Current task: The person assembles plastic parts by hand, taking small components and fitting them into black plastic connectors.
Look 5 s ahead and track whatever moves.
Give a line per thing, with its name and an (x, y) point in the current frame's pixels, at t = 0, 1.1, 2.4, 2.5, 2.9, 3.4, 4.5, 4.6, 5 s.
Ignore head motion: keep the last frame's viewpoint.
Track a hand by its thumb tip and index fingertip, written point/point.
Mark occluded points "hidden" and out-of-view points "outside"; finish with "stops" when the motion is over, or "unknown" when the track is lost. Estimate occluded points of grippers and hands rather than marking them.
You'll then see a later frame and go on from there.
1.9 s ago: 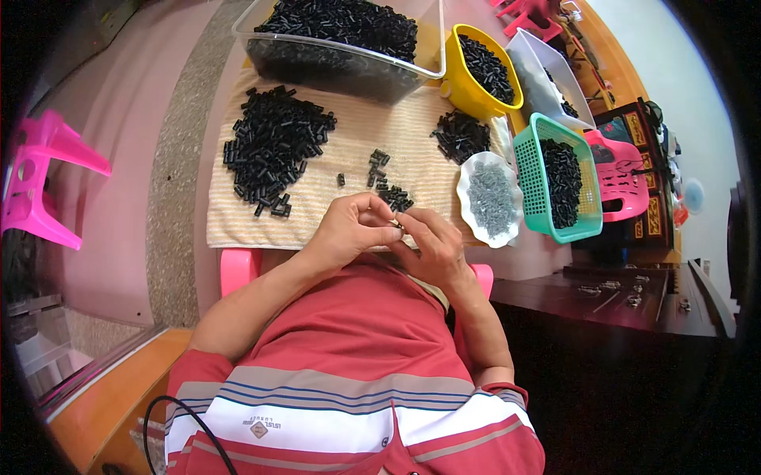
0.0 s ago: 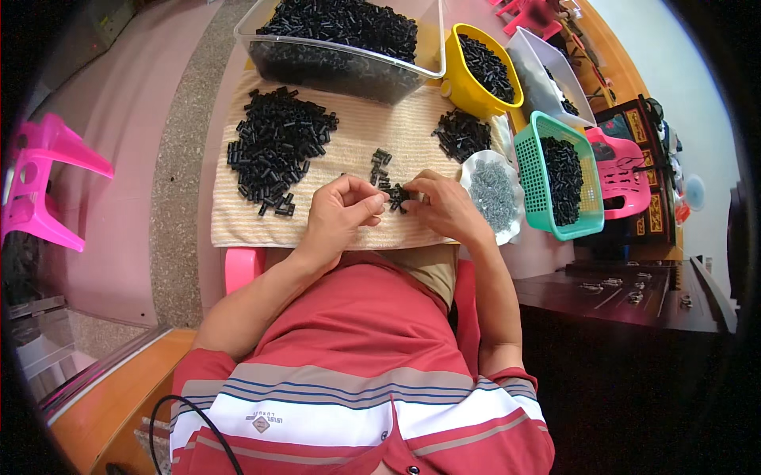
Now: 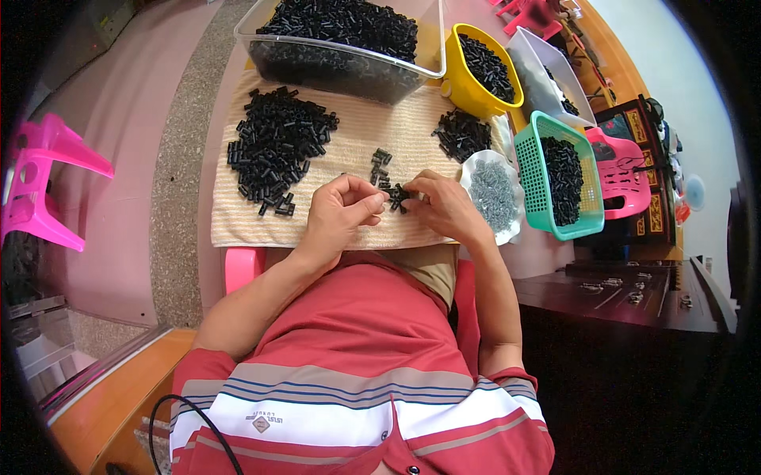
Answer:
small black plastic insert: (388, 196) hidden (391, 205) (392, 206) (395, 209) stops
black plastic connector sleeve: (404, 194) (410, 176) hidden hidden hidden hidden hidden hidden hidden
left hand: (381, 197)/(378, 195) (347, 166)/(343, 163) (385, 207)/(387, 200) (386, 208)/(388, 202) (389, 213)/(389, 207) (389, 215)/(389, 208) (392, 219)/(392, 211) stops
right hand: (410, 204)/(409, 187) (418, 180)/(409, 167) (457, 197)/(460, 183) (472, 192)/(475, 181) (477, 189)/(478, 182) (475, 193)/(474, 188) (477, 199)/(476, 195) (476, 199)/(475, 194) (486, 191)/(482, 182)

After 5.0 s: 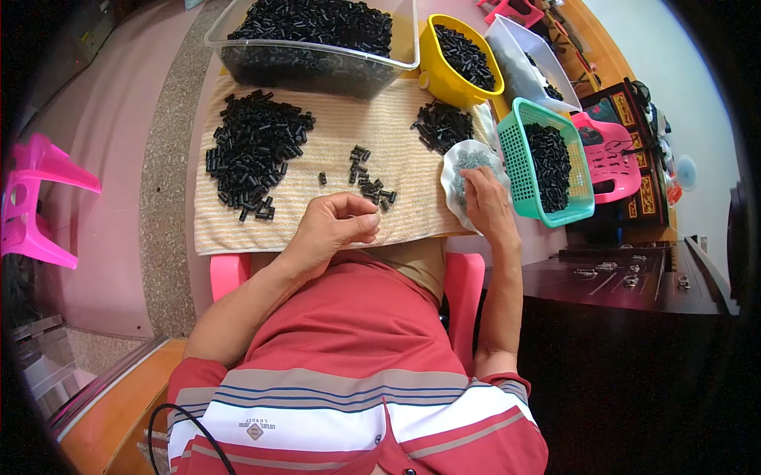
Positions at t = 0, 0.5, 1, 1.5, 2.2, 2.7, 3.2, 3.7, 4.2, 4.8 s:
small black plastic insert: (379, 211) (381, 213) (387, 215) (384, 217) (389, 219) (384, 228) (387, 243) (385, 233) (390, 241) (389, 235)
tiny metal spring: hidden (461, 182) (416, 213) (387, 217) (391, 224) (386, 229) (387, 232) (388, 234) hidden hidden
left hand: (373, 217)/(373, 211) (375, 219)/(377, 213) (381, 222)/(381, 215) (380, 224)/(379, 216) (383, 224)/(387, 217) (385, 236)/(382, 225) (388, 254)/(383, 238) (388, 243)/(383, 230) (389, 250)/(385, 237) (388, 242)/(384, 233)
right hand: (470, 182)/(466, 173) (465, 184)/(467, 180) (418, 219)/(418, 208) (389, 234)/(389, 221) (397, 222)/(394, 216) (394, 236)/(389, 232) (397, 251)/(395, 249) (397, 239)/(393, 238) (397, 244)/(398, 243) (390, 185)/(386, 173)

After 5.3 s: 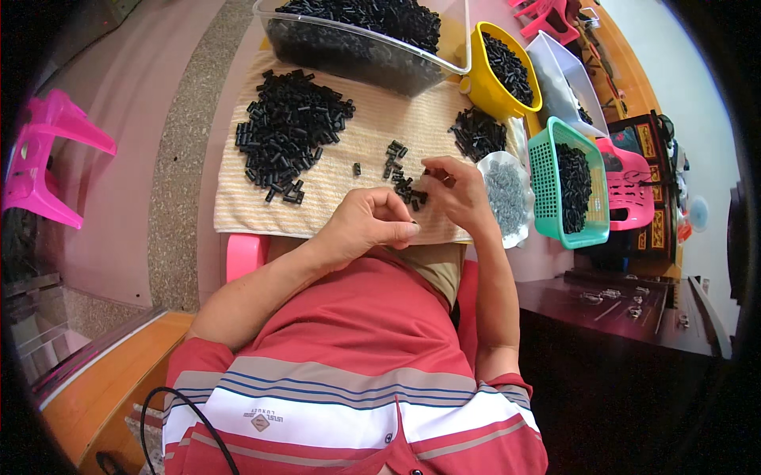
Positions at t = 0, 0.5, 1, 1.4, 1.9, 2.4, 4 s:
black plastic connector sleeve: (426, 172) (428, 209) (422, 221) (418, 227) (414, 221) (412, 218) hidden
left hand: (414, 229)/(407, 224) (409, 222)/(404, 214) (410, 230)/(405, 219) (409, 233)/(400, 227) (406, 226)/(399, 219) (408, 224)/(400, 214) (402, 209)/(395, 206)
right hand: (425, 184)/(424, 171) (425, 218)/(427, 205) (419, 232)/(422, 219) (416, 236)/(416, 227) (418, 226)/(415, 217) (403, 232)/(413, 206) (522, 93)/(535, 81)

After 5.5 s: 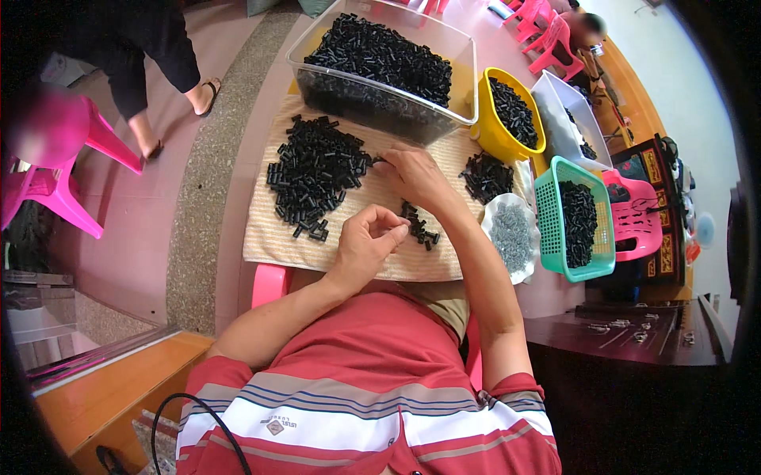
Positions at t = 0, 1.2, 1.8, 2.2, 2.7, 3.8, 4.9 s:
small black plastic piece: (377, 160) (404, 226) (408, 233) (408, 234) (406, 233) (441, 224) (519, 230)
tiny metal spring: hidden hidden hidden hidden hidden (487, 230) (519, 231)
left hand: (404, 228)/(401, 225) (406, 232)/(404, 222) (408, 241)/(410, 228) (409, 242)/(410, 230) (408, 240)/(409, 229) (443, 233)/(445, 225) (519, 232)/(514, 225)
right hand: (382, 169)/(384, 160) (487, 235)/(488, 222) (494, 231)/(492, 229) (493, 231)/(491, 232) (491, 232)/(490, 234) (491, 235)/(495, 233) (522, 235)/(520, 230)

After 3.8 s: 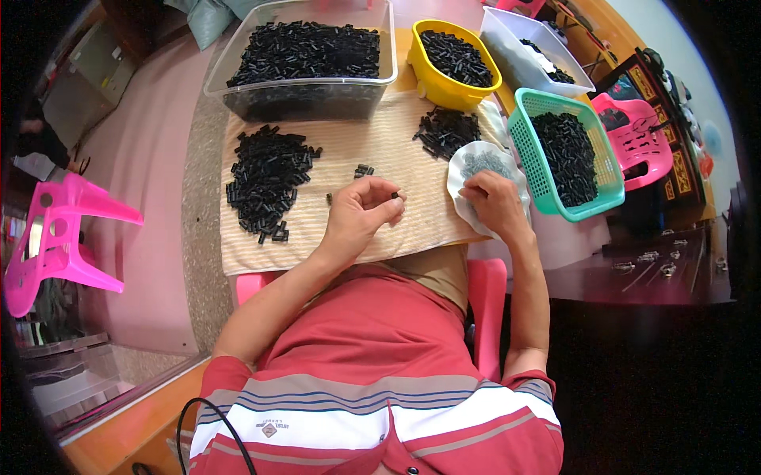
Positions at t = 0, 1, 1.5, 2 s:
small black plastic piece: (395, 195) (489, 179) stops
tiny metal spring: (461, 188) (491, 179) stops
left hand: (399, 203)/(400, 194) (489, 180)/(484, 175) stops
right hand: (467, 191)/(471, 189) (496, 182)/(493, 178) (493, 183)/(486, 185) (491, 183)/(485, 179)

